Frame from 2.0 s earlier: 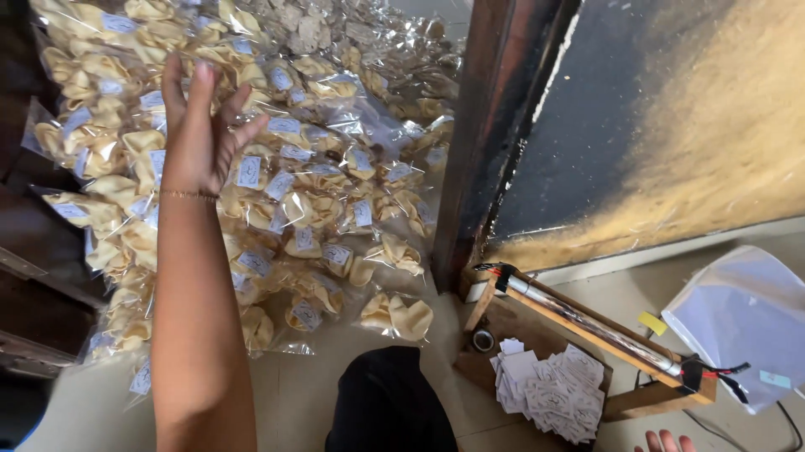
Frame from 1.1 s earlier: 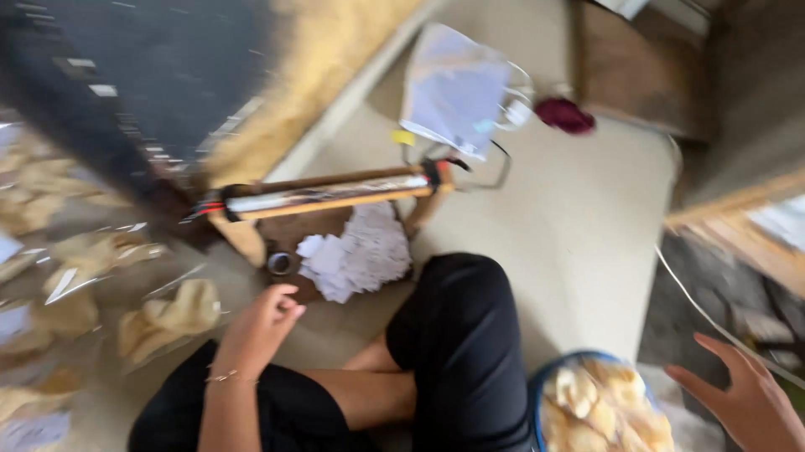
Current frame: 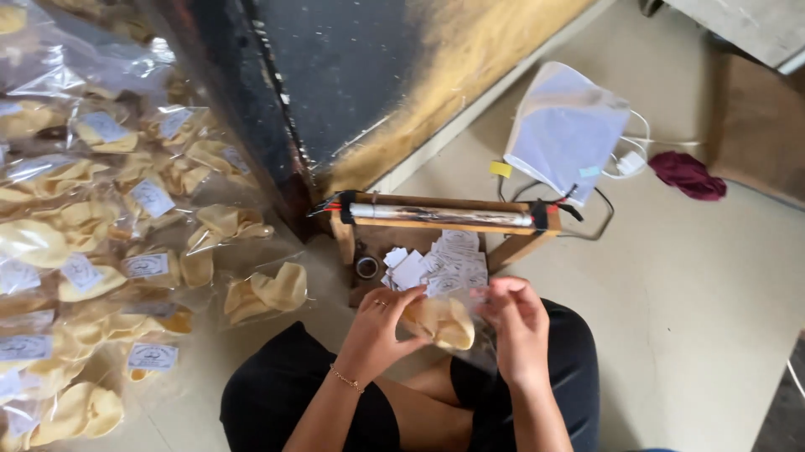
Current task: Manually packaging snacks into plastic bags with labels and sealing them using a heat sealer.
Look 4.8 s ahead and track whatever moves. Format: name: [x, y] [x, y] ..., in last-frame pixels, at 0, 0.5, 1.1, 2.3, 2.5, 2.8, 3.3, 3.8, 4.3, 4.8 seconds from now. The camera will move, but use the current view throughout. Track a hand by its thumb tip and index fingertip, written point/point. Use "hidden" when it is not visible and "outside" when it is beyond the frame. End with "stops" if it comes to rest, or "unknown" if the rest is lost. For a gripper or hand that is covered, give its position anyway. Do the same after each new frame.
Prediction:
clear bag of crackers: [440, 323] [421, 293] [417, 294] [427, 327] [433, 308] [447, 301] [446, 301] [441, 298] [445, 298] [442, 292]
white printed paper label: hidden hidden [480, 278] [443, 340] [445, 321] [449, 321] [455, 316] [446, 311] [454, 299] [453, 278]
left hand: [428, 348]/[423, 286] [419, 330]/[407, 281] [416, 330]/[403, 289] [421, 359]/[424, 303] [427, 349]/[417, 287] [429, 314]/[426, 285] [414, 293]/[413, 290] [414, 291]/[419, 277] [417, 261]/[413, 248] [417, 231]/[382, 241]
right hand: [508, 289]/[500, 288] [469, 289]/[470, 274] [468, 279]/[475, 272] [456, 329]/[466, 318] [497, 294]/[492, 263] [481, 296]/[478, 287] [510, 293]/[514, 291] [486, 298]/[486, 281] [493, 260]/[491, 264] [498, 235]/[497, 249]

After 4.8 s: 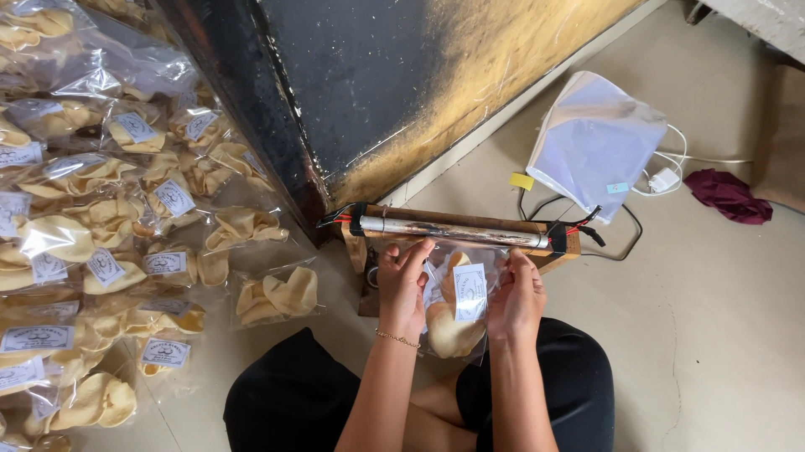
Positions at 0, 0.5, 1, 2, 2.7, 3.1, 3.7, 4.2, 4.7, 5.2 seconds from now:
clear bag of crackers: [457, 305] [457, 303] [457, 304] [454, 304] [453, 303] [452, 302] [454, 297] [471, 347] [464, 344] [492, 338]
white printed paper label: [469, 291] [470, 291] [469, 290] [468, 290] [464, 289] [463, 288] [461, 305] [476, 358] [469, 360] [496, 354]
left hand: [433, 241]/[398, 248] [434, 240]/[397, 248] [433, 240]/[397, 248] [434, 238]/[397, 247] [429, 238]/[392, 249] [426, 239]/[390, 249] [424, 261]/[393, 260] [473, 337]/[437, 338] [460, 348]/[433, 345] [480, 339]/[444, 301]
right hand: [519, 249]/[517, 264] [518, 248]/[516, 256] [518, 248]/[515, 254] [516, 251]/[514, 256] [514, 248]/[512, 256] [514, 247]/[511, 252] [518, 273]/[515, 279] [502, 300]/[509, 330] [537, 306]/[537, 339] [496, 340]/[496, 307]

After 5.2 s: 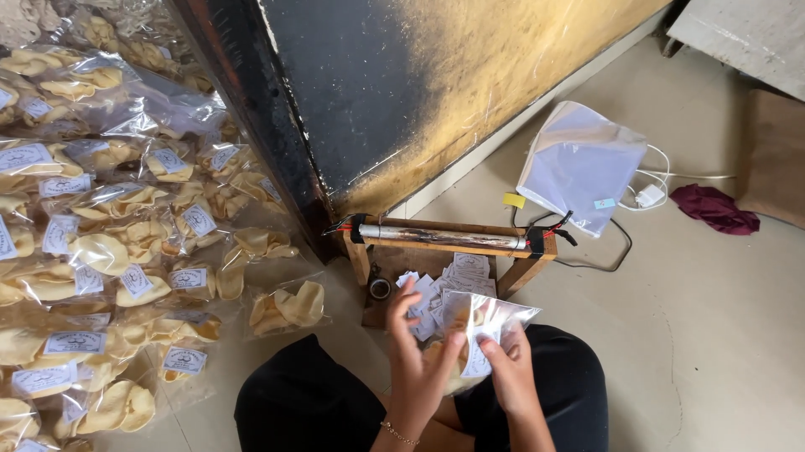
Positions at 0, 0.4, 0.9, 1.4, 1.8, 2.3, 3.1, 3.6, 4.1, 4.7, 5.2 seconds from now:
clear bag of crackers: [475, 339] [466, 344] [466, 347] [460, 367] outside hidden hidden hidden hidden hidden hidden
clear bag of crackers: hidden hidden hidden hidden hidden hidden outside [725, 415] [422, 332] [419, 332] [426, 349]
white printed paper label: hidden hidden hidden hidden hidden hidden hidden hidden hidden [477, 306] [447, 357]
left hand: [459, 334]/[427, 302] [461, 339]/[457, 320] [457, 340]/[456, 320] [444, 404]/[438, 343] outside [378, 315]/[380, 300] [383, 348]/[378, 333] [401, 356]/[403, 319] [424, 365]/[403, 316] [421, 363]/[405, 312] [416, 374]/[416, 322]
right hand: [482, 344]/[483, 315] [482, 339]/[479, 314] [481, 341]/[474, 323] [514, 324]/[492, 306] [566, 314]/[545, 302] [599, 333]/[590, 309] outside outside [475, 299]/[467, 286] [491, 301]/[489, 297] [458, 361]/[463, 358]

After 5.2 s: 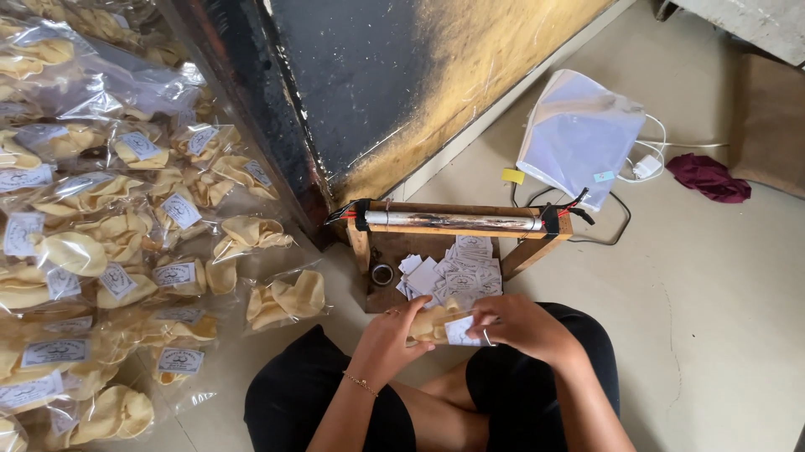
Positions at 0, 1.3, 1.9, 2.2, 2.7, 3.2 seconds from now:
clear bag of crackers: [440, 325] [484, 305] [474, 296] [465, 301] [473, 288] [468, 282]
white printed paper label: [463, 331] [477, 324] [467, 316] [462, 319] [472, 296] [466, 285]
left hand: [430, 349]/[427, 299] [449, 303]/[448, 300] [444, 291]/[452, 274] [438, 293]/[442, 285] [447, 244]/[424, 243] [440, 234]/[407, 246]
right hand: [474, 335]/[479, 331] [540, 301]/[540, 299] [519, 294]/[517, 277] [511, 295]/[510, 283] [521, 249]/[519, 255] [517, 241]/[515, 241]

